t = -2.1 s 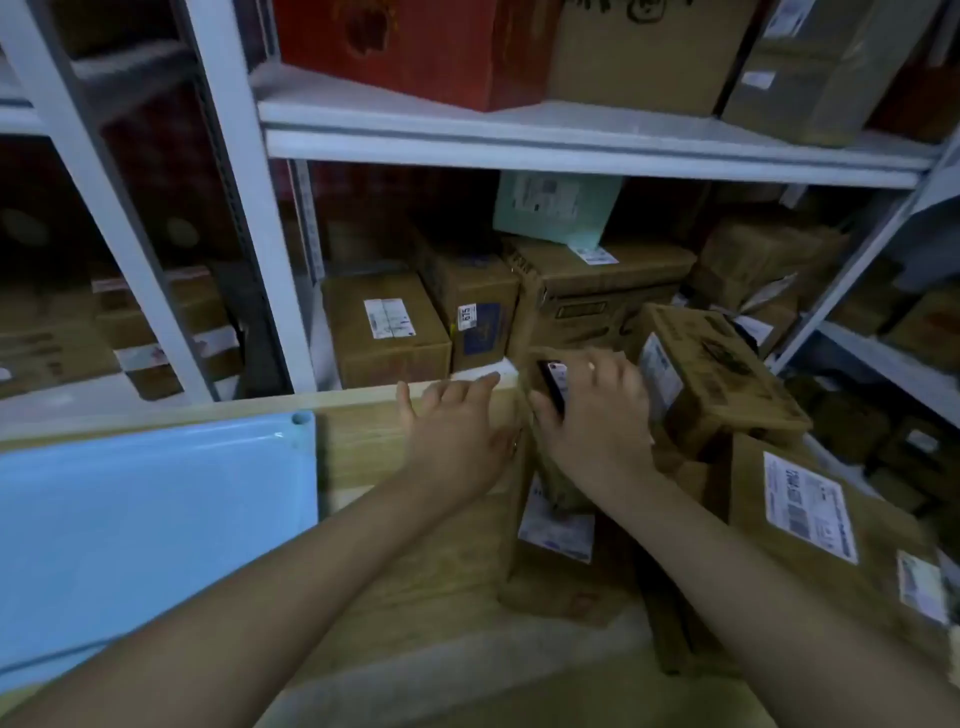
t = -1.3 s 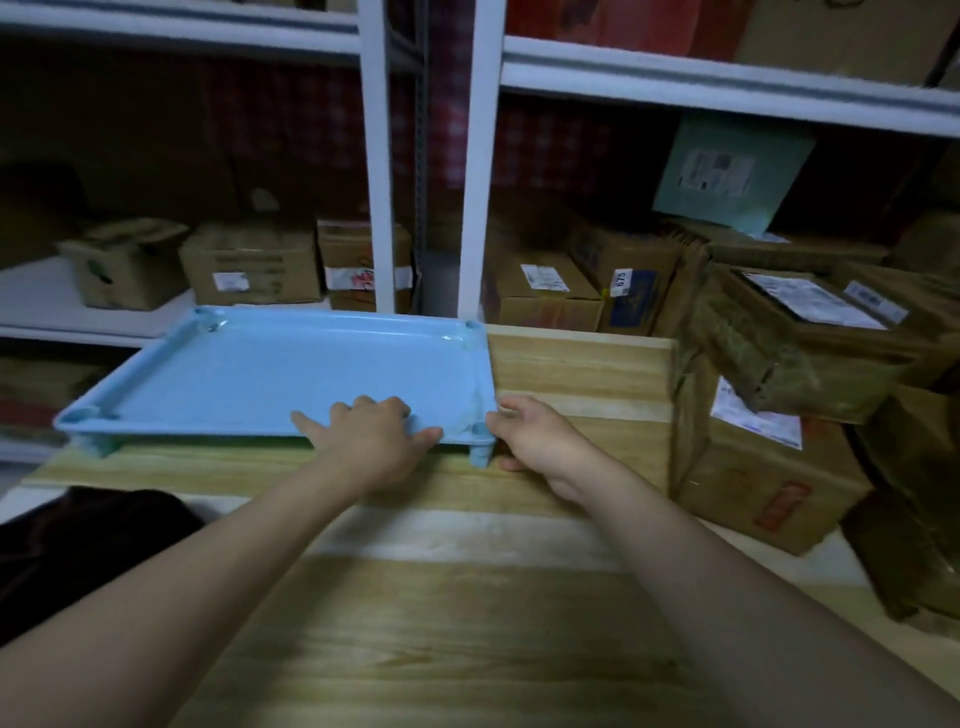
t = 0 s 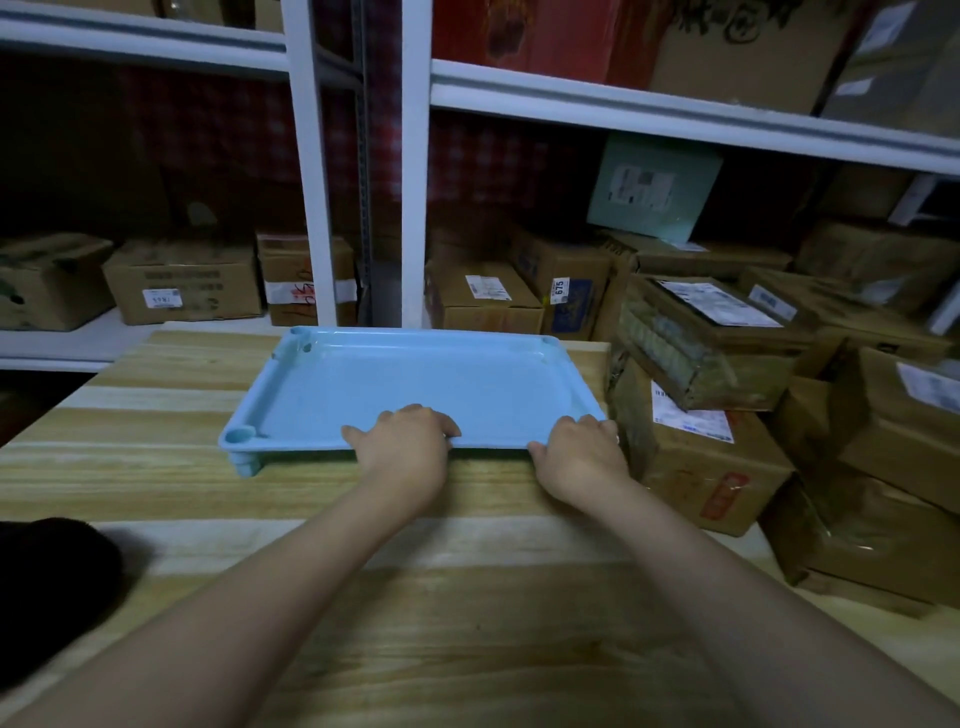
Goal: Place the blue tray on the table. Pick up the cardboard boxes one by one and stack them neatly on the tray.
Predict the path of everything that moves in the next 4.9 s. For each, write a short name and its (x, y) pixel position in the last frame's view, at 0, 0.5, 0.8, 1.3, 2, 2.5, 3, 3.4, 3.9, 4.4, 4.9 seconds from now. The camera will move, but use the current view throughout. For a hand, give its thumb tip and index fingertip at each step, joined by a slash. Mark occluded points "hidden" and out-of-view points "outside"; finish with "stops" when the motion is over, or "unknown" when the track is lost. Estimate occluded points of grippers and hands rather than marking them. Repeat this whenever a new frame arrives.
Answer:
taped cardboard box with black stripe: (708, 342) (708, 342) (708, 342) (707, 341) (692, 290) (636, 362) (592, 390) (584, 397) (570, 411) (567, 407) (560, 398)
left hand: (431, 428)/(450, 425) (524, 410)/(512, 387) (645, 372)/(629, 345) (689, 361)/(675, 318) (657, 320)/(630, 304) (568, 390)/(575, 350) (511, 435)/(527, 393) (495, 432)/(512, 399) (499, 401)/(529, 411) (493, 400)/(540, 415) (478, 378)/(497, 386)
right hand: (534, 436)/(558, 438) (611, 379)/(609, 361) (764, 334)/(823, 310) (797, 319)/(818, 340) (802, 333)/(784, 346) (723, 423)/(698, 412) (654, 464)/(641, 440) (645, 458)/(649, 432) (664, 454)/(644, 433) (659, 456)/(630, 452) (660, 462)/(676, 431)

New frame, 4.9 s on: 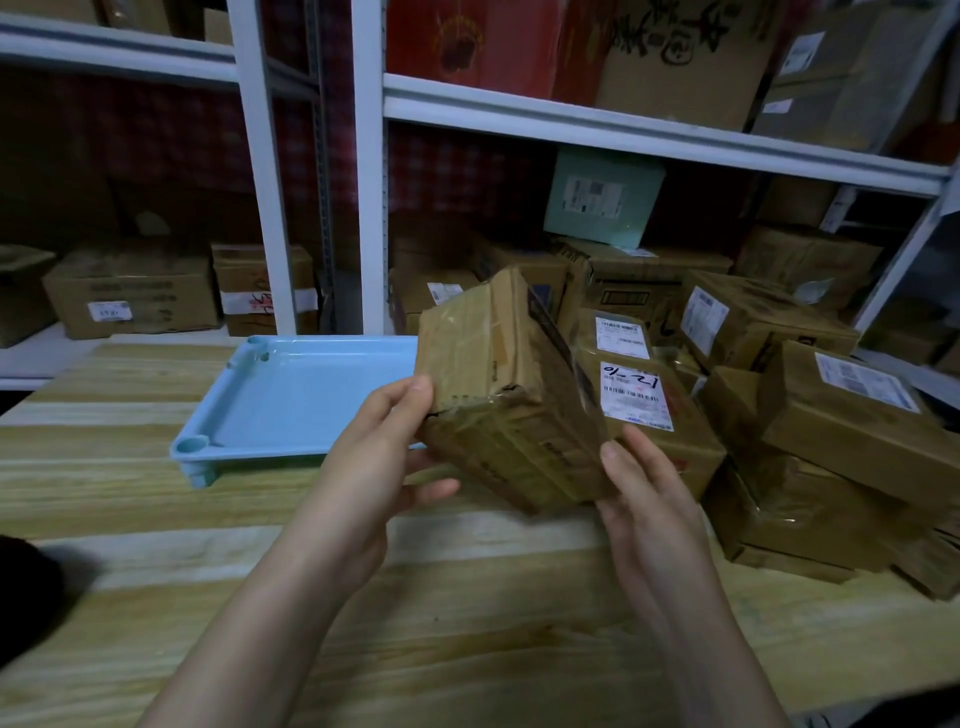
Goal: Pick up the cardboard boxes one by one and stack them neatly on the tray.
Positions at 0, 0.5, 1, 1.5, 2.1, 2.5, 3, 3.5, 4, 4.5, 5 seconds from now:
taped cardboard box with black stripe: (510, 393) (499, 391) (501, 400) (512, 394) (507, 394) (495, 390) (478, 378) (341, 330) (284, 359) stops
left hand: (425, 373)/(445, 381) (378, 414)/(392, 389) (382, 377)/(401, 363) (388, 370)/(419, 366) (415, 442)/(379, 381) (412, 459)/(384, 382) (399, 429)/(366, 385) (300, 354)/(279, 335) (238, 382)/(219, 362) (248, 376)/(189, 339) (534, 416)/(510, 385)
right hand: (601, 448)/(618, 420) (597, 451)/(608, 411) (596, 436)/(600, 409) (621, 409)/(600, 398) (583, 415)/(571, 397) (524, 463)/(567, 371) (504, 412)/(530, 386) (362, 348)/(383, 327) (310, 350)/(330, 344) (334, 352)/(352, 351) (636, 416)/(644, 395)

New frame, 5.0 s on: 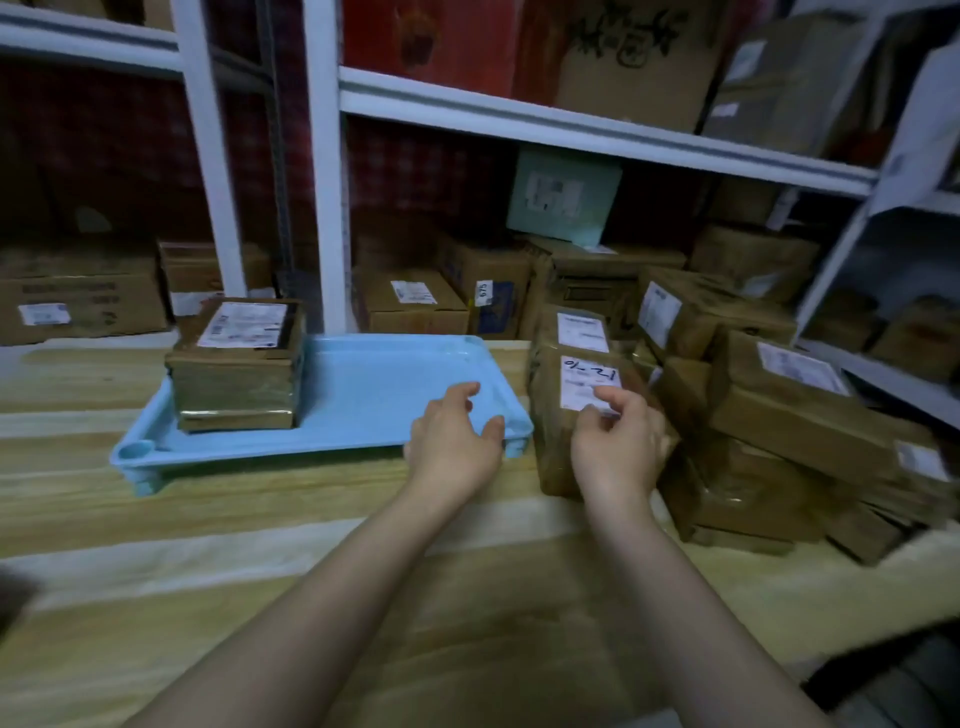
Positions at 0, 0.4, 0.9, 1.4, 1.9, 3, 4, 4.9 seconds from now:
cardboard box with red print marked 12-16: (588, 417) (592, 417) (594, 349) (572, 342) (565, 347) (539, 347) (526, 362) (502, 329)
left hand: (497, 411)/(473, 381) (572, 436)/(564, 420) (534, 390)/(537, 383) (480, 371)/(491, 366) (473, 370)/(480, 372) (441, 346)/(451, 366) (448, 365)/(447, 345) (439, 348)/(393, 311)
right hand: (595, 408)/(603, 387) (621, 429)/(666, 404) (644, 395)/(678, 374) (634, 389)/(617, 386) (624, 391)/(606, 386) (565, 398)/(560, 398) (612, 352)/(552, 347) (569, 380)/(539, 371)

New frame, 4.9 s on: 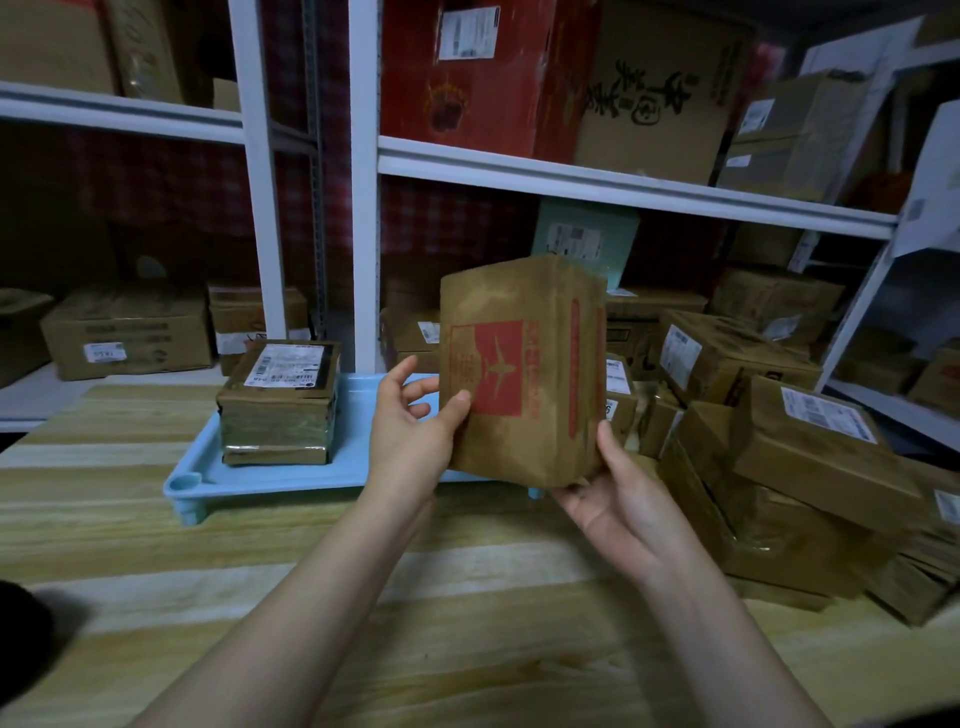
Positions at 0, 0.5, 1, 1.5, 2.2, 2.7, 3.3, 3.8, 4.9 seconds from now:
cardboard box with red print marked 12-16: (525, 372) (528, 394) (532, 382) (539, 379) (550, 403) (546, 388) (517, 397) (510, 393) (484, 392)
left hand: (467, 391)/(424, 356) (438, 354)/(444, 344) (442, 346)/(457, 362) (432, 353)/(472, 374) (470, 385)/(482, 397) (478, 400)/(481, 397) (453, 455)/(452, 404) (418, 441)/(414, 391) (394, 369)/(404, 375)
right hand: (590, 423)/(561, 413) (578, 428)/(559, 428) (583, 432)/(564, 436) (599, 428)/(580, 426) (604, 430)/(585, 419) (605, 423)/(607, 398) (579, 438)/(592, 400) (652, 404)/(584, 403) (581, 416)/(562, 405)

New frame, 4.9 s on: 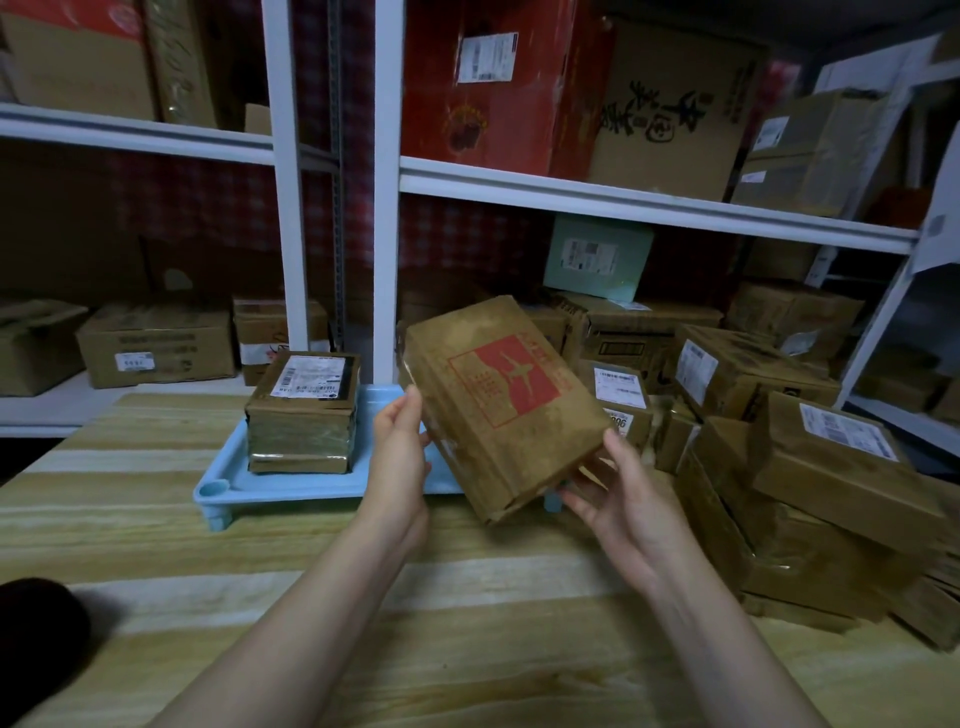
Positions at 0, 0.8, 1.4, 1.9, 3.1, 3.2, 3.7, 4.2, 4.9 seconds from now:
cardboard box with red print marked 12-16: (502, 405) (497, 382) (489, 387) (452, 404) (401, 410) stops
Kinbata cardboard box with 2996 sticker: (617, 402) (617, 402) (617, 402) (617, 402) (617, 402) (617, 402) (617, 402) (635, 355) (687, 356)
left hand: (417, 382)/(425, 388) (381, 346)/(416, 354) (422, 384)/(423, 355) (397, 428)/(405, 390) (371, 463)/(319, 412) (395, 449)/(355, 407) (575, 421)/(559, 386) (597, 408)/(589, 395) (546, 398)/(550, 400)
right hand: (598, 430)/(579, 418) (600, 419)/(580, 403) (562, 422)/(563, 401) (511, 391)/(488, 400) (461, 441)/(474, 422) (492, 438)/(499, 423) (614, 417)/(644, 411) (631, 410)/(667, 415) (663, 414)/(646, 416)

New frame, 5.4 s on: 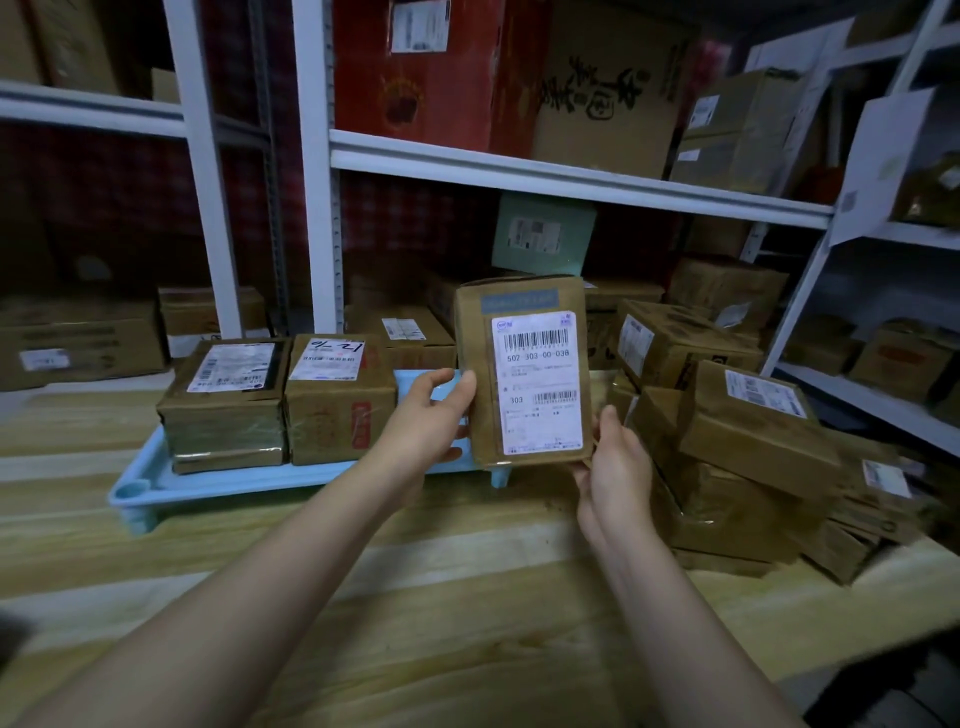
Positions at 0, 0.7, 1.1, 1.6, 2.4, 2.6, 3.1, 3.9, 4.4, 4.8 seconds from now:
Kinbata cardboard box with 2996 sticker: (523, 371) (527, 380) (525, 390) (526, 389) (533, 410) (541, 401) (533, 385) (507, 375) (497, 388) (520, 398)
left hand: (471, 366)/(460, 369) (477, 396)/(473, 373) (501, 380)/(484, 372) (446, 349)/(495, 367) (456, 368)/(467, 359) (448, 355)/(447, 344) (485, 381)/(468, 376) (431, 374)/(448, 377) (396, 358)/(443, 381) (454, 380)/(448, 385)
right hand: (599, 407)/(579, 413) (581, 424)/(574, 420) (602, 412)/(578, 406) (597, 433)/(598, 415) (585, 431)/(582, 418) (579, 426)/(576, 413) (593, 412)/(593, 388) (548, 420)/(562, 392) (540, 436)/(565, 427) (600, 391)/(548, 395)

